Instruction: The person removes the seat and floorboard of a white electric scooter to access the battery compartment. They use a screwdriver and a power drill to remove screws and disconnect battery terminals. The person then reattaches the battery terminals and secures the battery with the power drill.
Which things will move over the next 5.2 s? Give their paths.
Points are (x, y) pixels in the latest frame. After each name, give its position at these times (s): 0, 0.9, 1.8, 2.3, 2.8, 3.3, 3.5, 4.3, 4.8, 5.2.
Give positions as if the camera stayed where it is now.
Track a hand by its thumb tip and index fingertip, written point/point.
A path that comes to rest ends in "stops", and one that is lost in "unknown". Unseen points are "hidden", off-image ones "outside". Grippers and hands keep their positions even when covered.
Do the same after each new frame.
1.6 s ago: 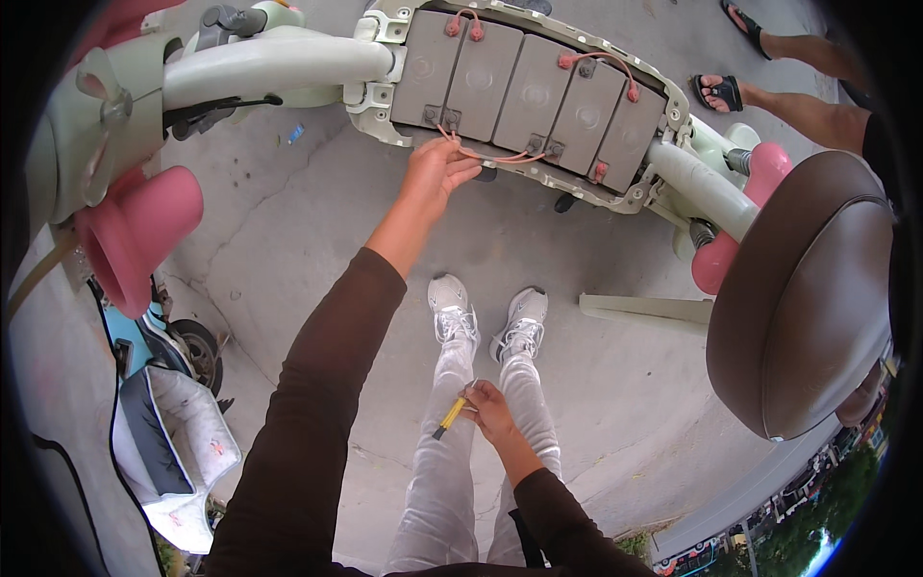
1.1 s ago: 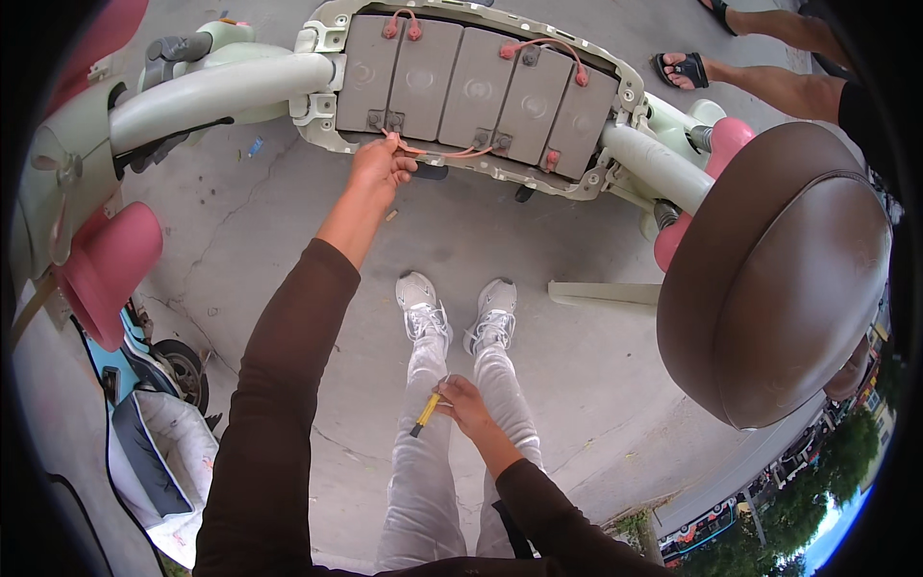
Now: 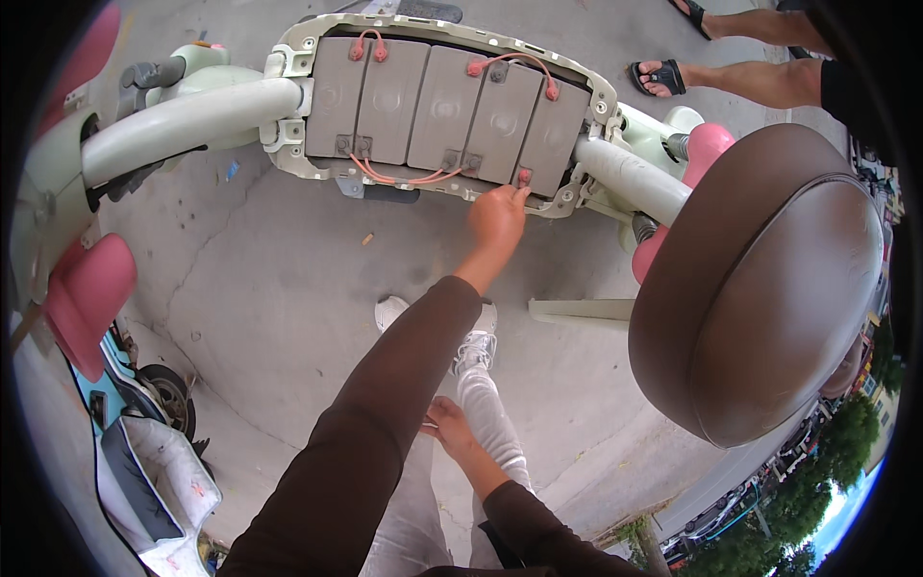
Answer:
yellow-handled screwdriver: hidden (446, 433) (453, 533) outside (686, 551) (774, 483) (808, 441) (883, 324) hidden hidden
left hand: (527, 187)/(514, 203) (437, 332)/(439, 317) (465, 532)/(461, 513) outside (699, 563)/(690, 551) (791, 472)/(791, 471) (823, 429)/(823, 426) unknown
right hand: (427, 404)/(424, 404) (463, 404)/(459, 401) (500, 534)/(486, 528) outside (706, 547)/(700, 547) (785, 491)/(782, 479) (818, 450)/(814, 439) (883, 330)/(880, 323) unknown

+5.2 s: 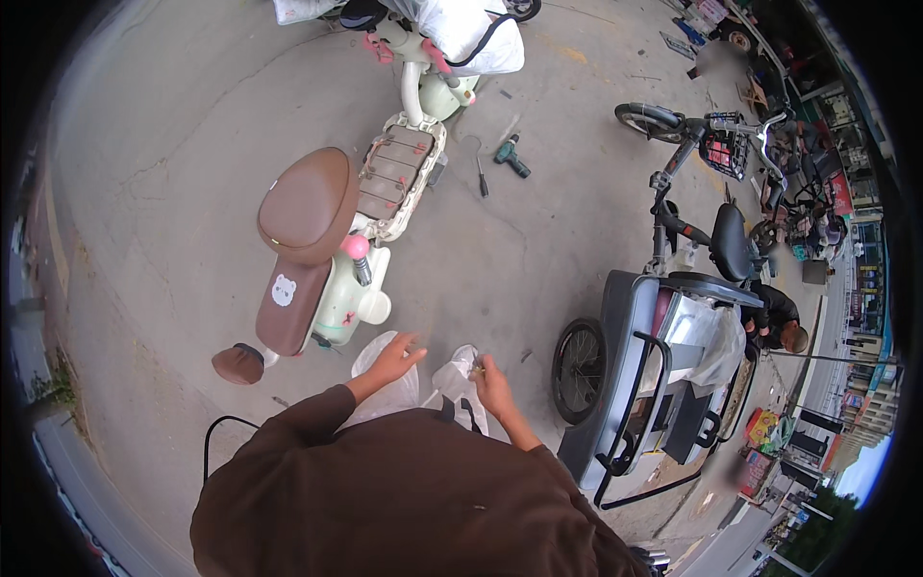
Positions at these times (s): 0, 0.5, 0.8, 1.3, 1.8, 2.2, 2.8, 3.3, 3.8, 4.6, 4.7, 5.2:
yellow-handled screwdriver: (477, 369) (514, 293) (494, 265) (552, 245) (503, 139) (499, 134) (488, 130) stops
left hand: (423, 354)/(421, 333) (452, 304)/(441, 287) (482, 281)/(470, 269) (565, 258)/(557, 261) (451, 245)/(450, 243) (417, 240)/(417, 237) (423, 213)/(422, 211) (415, 218)/(418, 219) (410, 227)/(412, 228) stops
right hand: (475, 371)/(478, 362) (505, 278)/(508, 272) (483, 258)/(483, 252) (542, 237)/(543, 233) (502, 130)/(503, 131) (500, 127)/(509, 127) (421, 152)/(417, 149) (411, 153)/(412, 148) (408, 151)/(408, 146) (404, 171)/(398, 167) (403, 181)/(399, 177) (396, 188)/(393, 183)

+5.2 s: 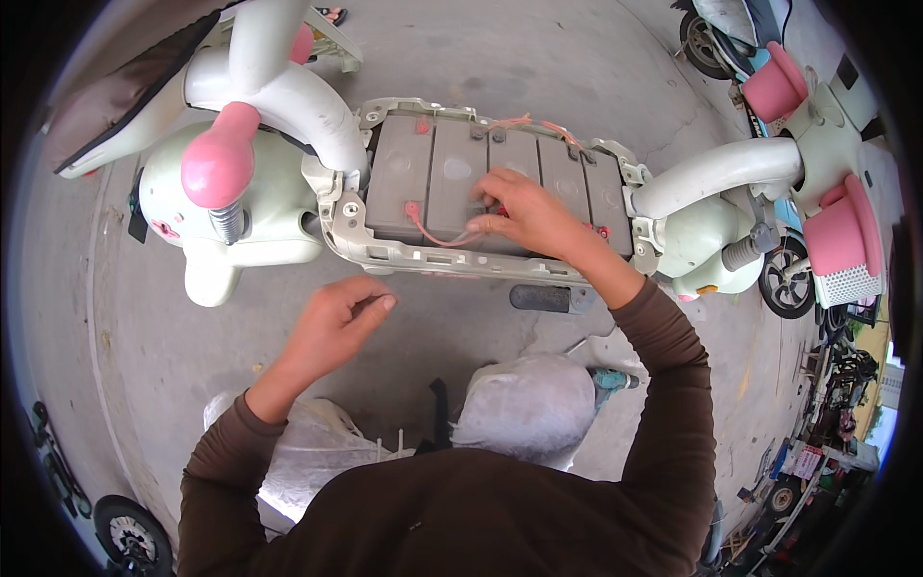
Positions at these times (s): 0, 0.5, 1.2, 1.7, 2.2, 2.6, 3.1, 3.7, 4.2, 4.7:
left hand: (387, 302)/(387, 303) (399, 309)/(396, 308) (395, 310)/(393, 306) (383, 315)/(381, 312) (390, 317)/(388, 315) (390, 321)/(389, 319) (383, 323)/(383, 321) (391, 298)/(390, 303) (470, 135)/(475, 127) (485, 142)/(468, 130)
right hand: (479, 209)/(490, 196) (426, 207)/(441, 195) (419, 125)/(436, 120) (436, 131)/(444, 131) (484, 136)/(487, 129) (485, 135)/(485, 130) (481, 116)/(483, 112) (481, 128)/(479, 129) (604, 198)/(600, 192) (623, 242)/(623, 236)

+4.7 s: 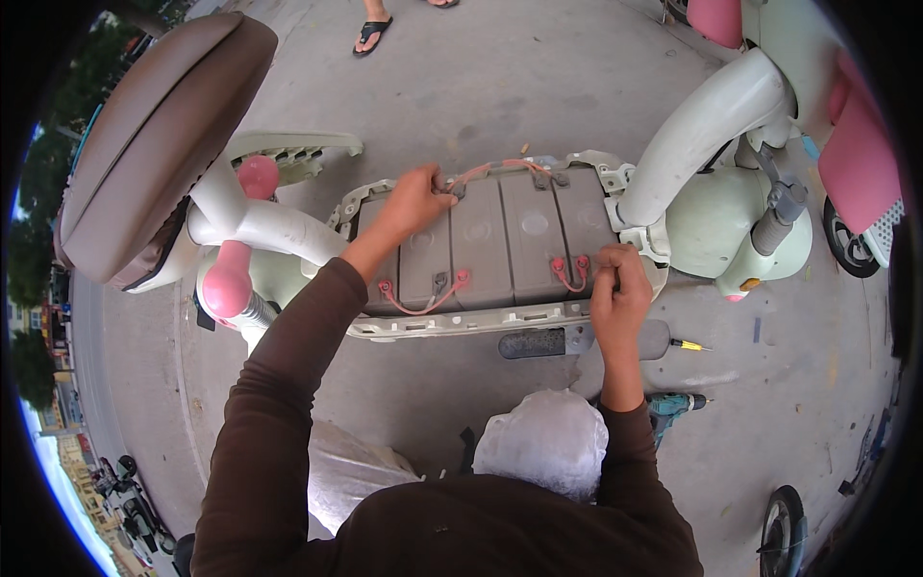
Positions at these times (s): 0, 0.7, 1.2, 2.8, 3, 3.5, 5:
left hand: (456, 200)/(440, 192) (462, 196)/(431, 190) (453, 189)/(442, 190) (535, 197)/(529, 193) (548, 177)/(552, 175) stops
right hand: (608, 264)/(604, 258) (602, 268)/(597, 264) (602, 272)/(597, 265) (594, 277)/(594, 271) (595, 276)/(595, 271) (600, 274)/(596, 271) (586, 277)/(592, 275)

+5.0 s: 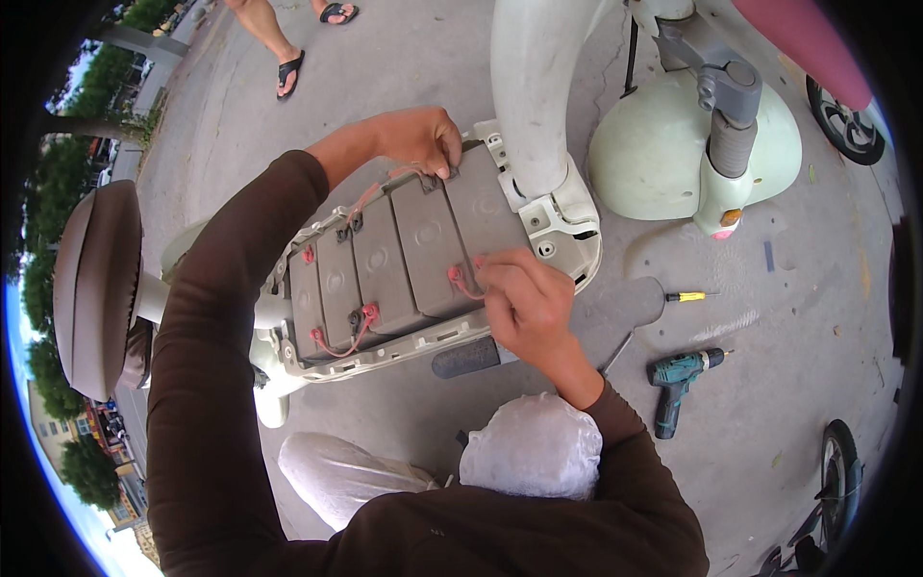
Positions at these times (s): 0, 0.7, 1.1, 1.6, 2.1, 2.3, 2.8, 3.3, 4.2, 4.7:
teal cordless power drill: (675, 379) (675, 379) (679, 368) (700, 382) (675, 426) (599, 344) (488, 216) (458, 197) (391, 229) (353, 236)
left hand: (446, 173)/(451, 166) (456, 153)/(440, 154) (425, 181)/(437, 162) (319, 350)/(325, 337) (329, 380)/(330, 369) (328, 368)/(326, 358) (279, 343)/(276, 327) (297, 327)/(297, 312) (336, 265)/(358, 242) (324, 245)/(345, 227)
right hand: (491, 279)/(490, 277) (541, 303)/(542, 301) (653, 393)/(700, 377) (681, 392)/(709, 382) (628, 453)/(642, 367) (537, 362)/(555, 281) (449, 268)/(449, 216) (443, 246)/(441, 219) (371, 268)/(375, 251) (333, 286)/(343, 280)

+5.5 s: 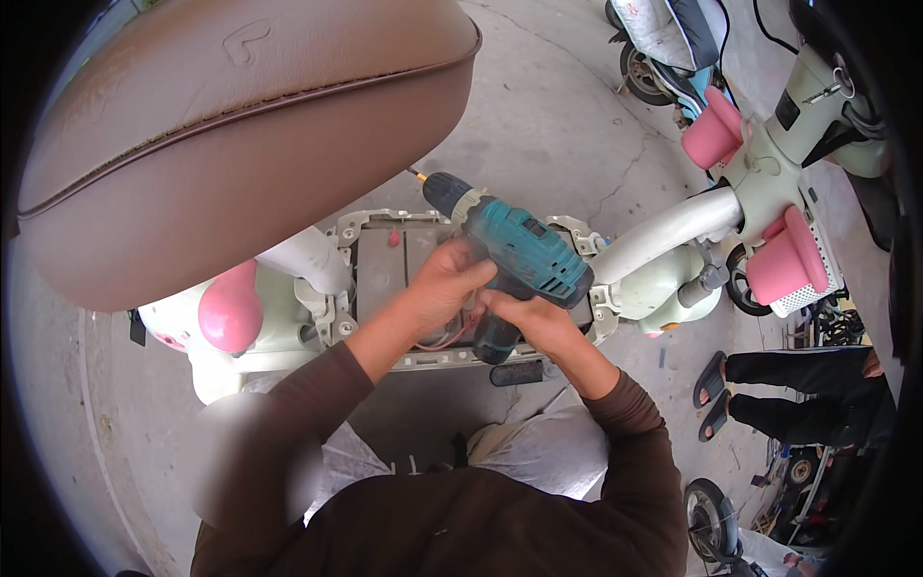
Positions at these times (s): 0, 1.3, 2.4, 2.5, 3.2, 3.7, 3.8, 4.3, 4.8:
teal cordless power drill: (516, 260) (533, 260) (486, 231) (486, 229) (532, 180) (523, 210) (519, 210) (505, 207) (482, 200)
left hand: (492, 260)/(501, 247) (472, 267)/(484, 261) (381, 279)/(392, 252) (382, 281)/(393, 251) (389, 293)/(396, 247) (396, 289)/(400, 237) (396, 287)/(400, 236) (393, 286)/(395, 251) (391, 234)/(394, 229)
right hand: (484, 291)/(479, 263) (513, 290)/(499, 270) (477, 265)/(468, 256) (476, 264)/(467, 255) (444, 208)/(446, 202) (426, 208)/(434, 201) (426, 206)/(431, 199) (412, 194)/(419, 187) (408, 187)/(422, 185)

